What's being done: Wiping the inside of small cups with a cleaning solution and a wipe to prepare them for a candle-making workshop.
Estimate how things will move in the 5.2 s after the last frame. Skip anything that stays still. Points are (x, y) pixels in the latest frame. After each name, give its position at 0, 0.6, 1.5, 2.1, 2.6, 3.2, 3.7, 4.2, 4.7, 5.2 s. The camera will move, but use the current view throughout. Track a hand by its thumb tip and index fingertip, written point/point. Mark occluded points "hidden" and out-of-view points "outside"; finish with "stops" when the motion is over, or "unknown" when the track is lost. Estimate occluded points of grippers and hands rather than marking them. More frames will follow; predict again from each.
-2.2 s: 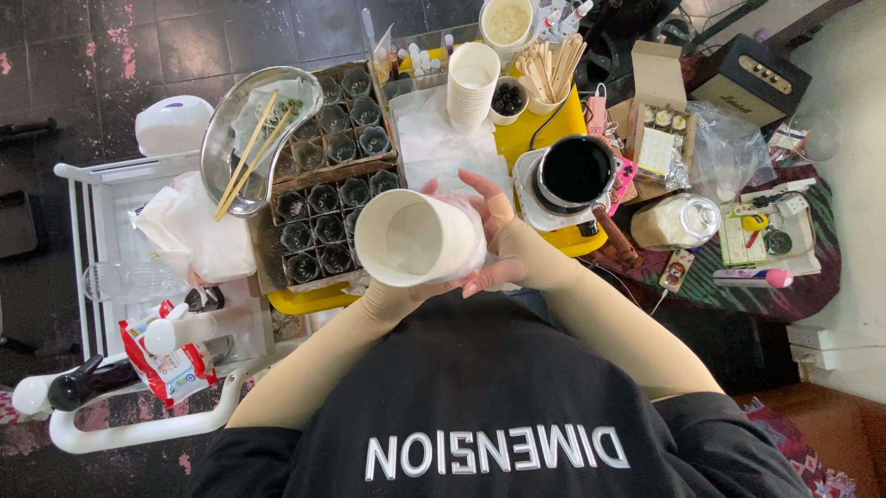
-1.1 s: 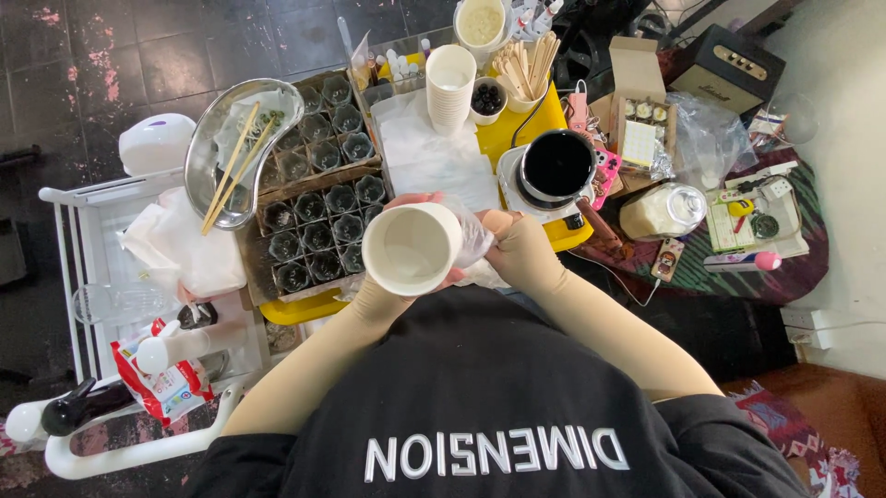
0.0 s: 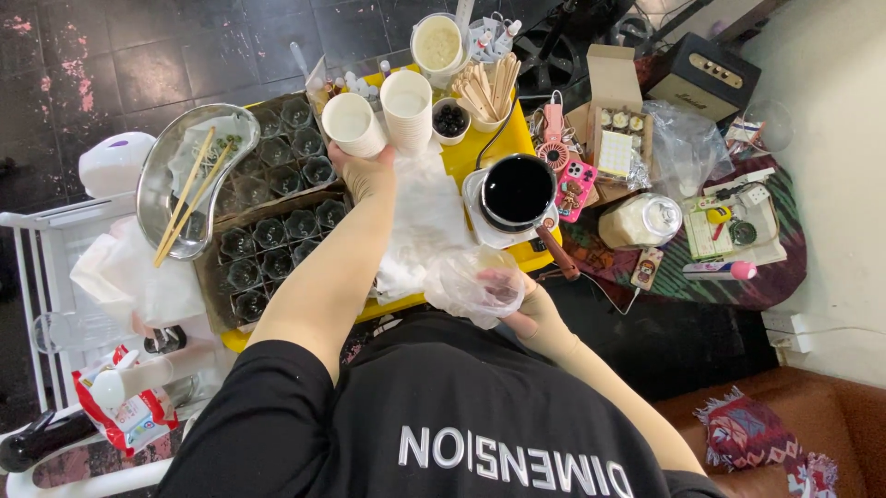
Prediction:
stack of white paper cups: (354, 126) (386, 138) stops
clear plastic cup sleeve: (473, 284) (493, 229) (266, 355) (154, 371) (91, 294) (105, 299) stops
white wipe: hidden hidden hidden hidden hidden hidden (152, 286) outside (325, 283) (457, 305)
left hand: (391, 146)/(337, 136) (446, 306)/(460, 283) (249, 342)/(250, 330) (177, 388)/(143, 378) (98, 303)/(99, 273) (140, 292)/(147, 279) (137, 303)/(133, 300) outside (314, 316)/(298, 271) (424, 316)/(421, 276)
right hand: (491, 311)/(484, 277) (480, 255)/(498, 207) (287, 369)/(251, 352) (217, 384)/(173, 355) (311, 323)/(302, 291) (306, 303)/(302, 281) (309, 310)/(304, 291) (339, 301)/(337, 286) (379, 319)/(359, 279) (495, 285)/(479, 263)

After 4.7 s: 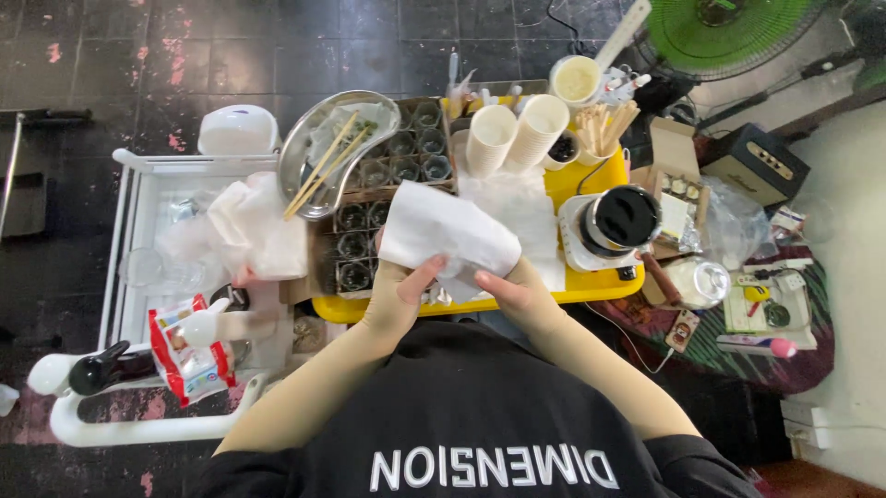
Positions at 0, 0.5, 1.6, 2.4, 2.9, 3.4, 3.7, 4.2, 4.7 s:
white wipe: (447, 235) (559, 277) (609, 313) (551, 277) (544, 272) (544, 273) (533, 272) (500, 274) (462, 281)
left hand: (437, 260)/(423, 222) (530, 281)/(525, 249) (563, 266)/(595, 275) (523, 254)/(534, 243) (501, 261)/(519, 263) (499, 261)/(523, 266) (523, 277)/(521, 263) (479, 289)/(466, 265) (237, 311)/(160, 340)
right hand: (489, 276)/(472, 240) (603, 261)/(585, 243) (633, 307)/(587, 241) (589, 252)/(570, 239) (581, 257)/(575, 263) (581, 254)/(569, 255) (569, 253)/(561, 251) (499, 269)/(468, 245) (461, 277)/(433, 255)

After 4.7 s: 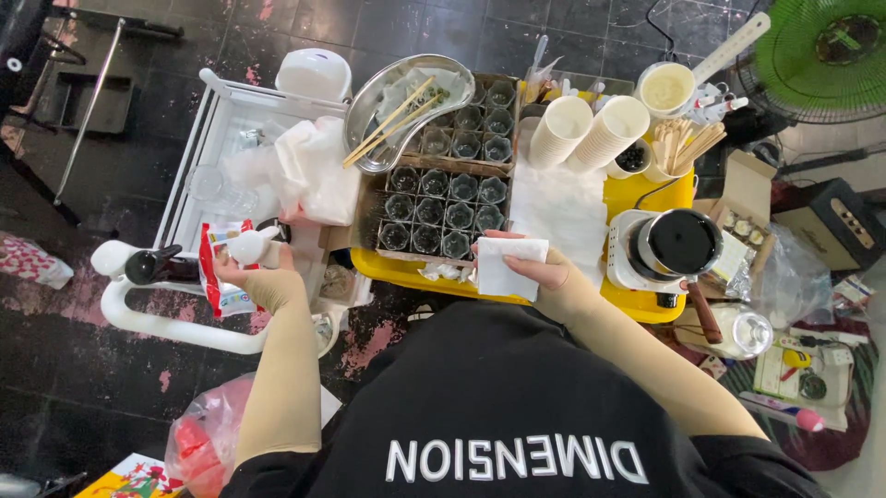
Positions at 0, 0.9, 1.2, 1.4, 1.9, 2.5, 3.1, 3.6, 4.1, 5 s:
white wipe: (509, 267) (560, 262) (564, 255) (566, 250) (556, 254) (548, 256) (539, 253) (534, 255) (523, 255) (620, 262)
white spray bottle: (257, 250) (262, 282) (337, 297) (447, 285) (516, 290) (505, 292) (491, 281) (484, 279) (473, 283) (429, 273)
left hand: (285, 245)/(214, 253) (252, 269)/(225, 263) (350, 305)/(324, 234) (459, 310)/(473, 255) (511, 313)/(529, 248) (505, 319)/(527, 251) (498, 302)/(502, 250) (492, 302)/(497, 246) (482, 300)/(474, 249) (461, 277)/(390, 204)
right hand: (510, 262)/(486, 234) (559, 258)/(542, 231) (567, 253)/(546, 222) (567, 247)/(546, 217) (571, 241)/(544, 221) (574, 232)/(533, 220) (564, 229)/(523, 218) (560, 227)/(516, 221) (545, 226)/(502, 222) (655, 246)/(615, 227)

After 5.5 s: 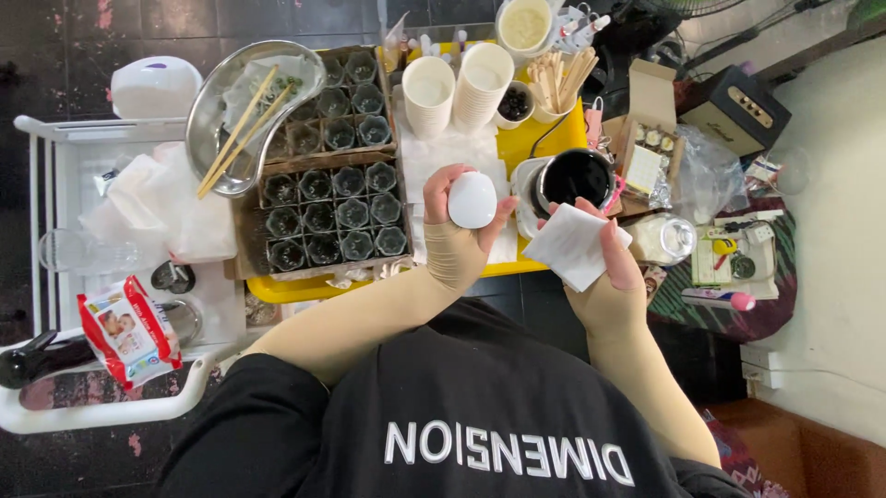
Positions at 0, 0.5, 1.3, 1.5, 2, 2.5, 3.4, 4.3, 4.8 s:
stack of white paper cups: (428, 95) (428, 95) (428, 95) (429, 86) (430, 74) (445, 84) stops
white wipe: (574, 246) (640, 227) (606, 232) (593, 240) (580, 239) (586, 240) (607, 227) (459, 237) (424, 219)
white spray bottle: (471, 202) (561, 207) (544, 191) stops
small white paper cup: hidden hidden hidden hidden hidden (428, 68) (449, 102) (433, 230) (423, 220)
left hand: (512, 203)/(460, 173) (548, 224)/(502, 172) (453, 111)/(414, 38) (451, 106)/(421, 50) (442, 99)/(416, 41) (445, 98)/(420, 44) (461, 140)/(412, 37) (427, 247)/(427, 196) (396, 193)/(427, 176)
right hand: (621, 224)/(583, 202) (685, 201)/(640, 180) (649, 211)/(616, 187) (633, 221)/(601, 197) (619, 217)/(587, 195) (625, 215)/(590, 196) (646, 203)/(601, 188) (473, 278)/(452, 265) (445, 280)/(423, 247)

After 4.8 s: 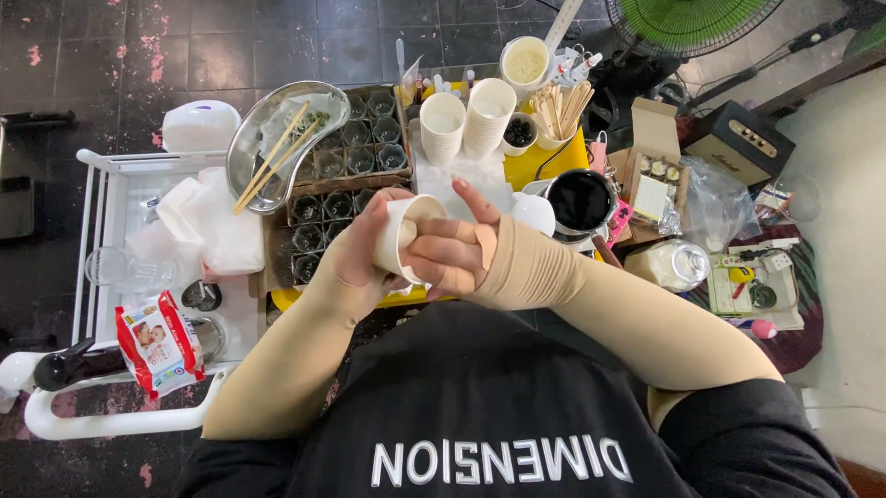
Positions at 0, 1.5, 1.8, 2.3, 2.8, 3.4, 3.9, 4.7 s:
white wipe: (410, 238) (435, 259) (484, 262) (471, 267) (446, 273) (442, 258) (413, 227) (439, 273)
small white paper cup: (407, 238) (412, 251) (424, 268) (422, 242) (409, 262) (421, 285) (402, 254) (379, 210)
left hand: (380, 212)/(414, 200) (397, 277)/(407, 213) (426, 316)/(407, 253) (439, 267)/(438, 271) (413, 275)/(401, 207) (399, 286)/(396, 266) (395, 266)/(413, 251) (386, 249)/(387, 246)
right hand: (429, 295)/(405, 262) (454, 290)/(438, 283) (501, 276)/(493, 269) (449, 301)/(441, 211) (449, 286)/(417, 231) (441, 268)/(406, 224) (407, 288)/(380, 269) (444, 273)/(414, 244)

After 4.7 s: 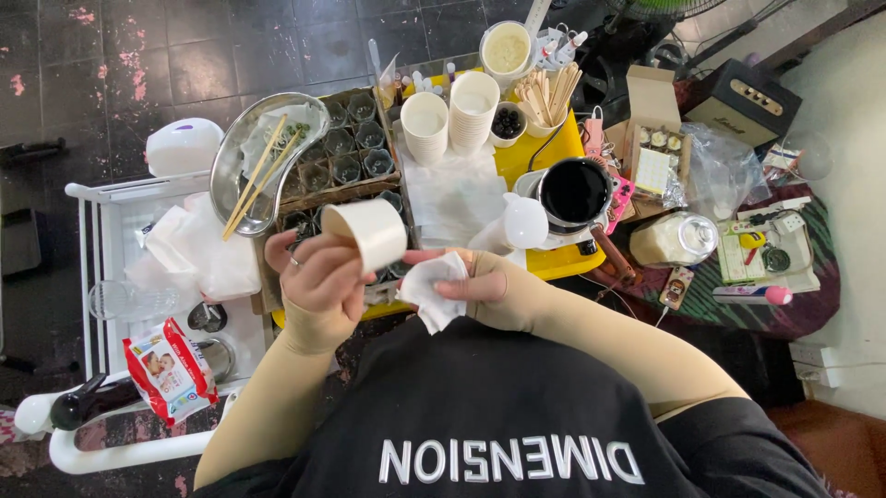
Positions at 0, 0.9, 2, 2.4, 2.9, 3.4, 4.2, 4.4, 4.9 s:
white wipe: (435, 289) (539, 325) (557, 282) (439, 300) (471, 264) (477, 249) (479, 273) (471, 251) (540, 271)
small white paper cup: (365, 234) (466, 186) stops
small white paper cup: hidden hidden (419, 244) (407, 250) (441, 270) (458, 290) (461, 290) (454, 279) (405, 247)
left hand: (377, 270)/(378, 268) (443, 186)/(442, 176) (422, 273)/(389, 198) (399, 278)/(420, 217) (434, 287)/(441, 261) (470, 320)/(462, 316) (452, 325)/(460, 315) (446, 303)/(448, 311) (412, 288)/(391, 266)
right hand: (440, 290)/(406, 260) (550, 325)/(530, 302) (566, 281)/(548, 251) (449, 293)/(398, 276) (459, 275)/(437, 241) (490, 278)/(435, 249) (464, 340)/(449, 256) (487, 289)/(432, 236) (533, 274)/(513, 253)

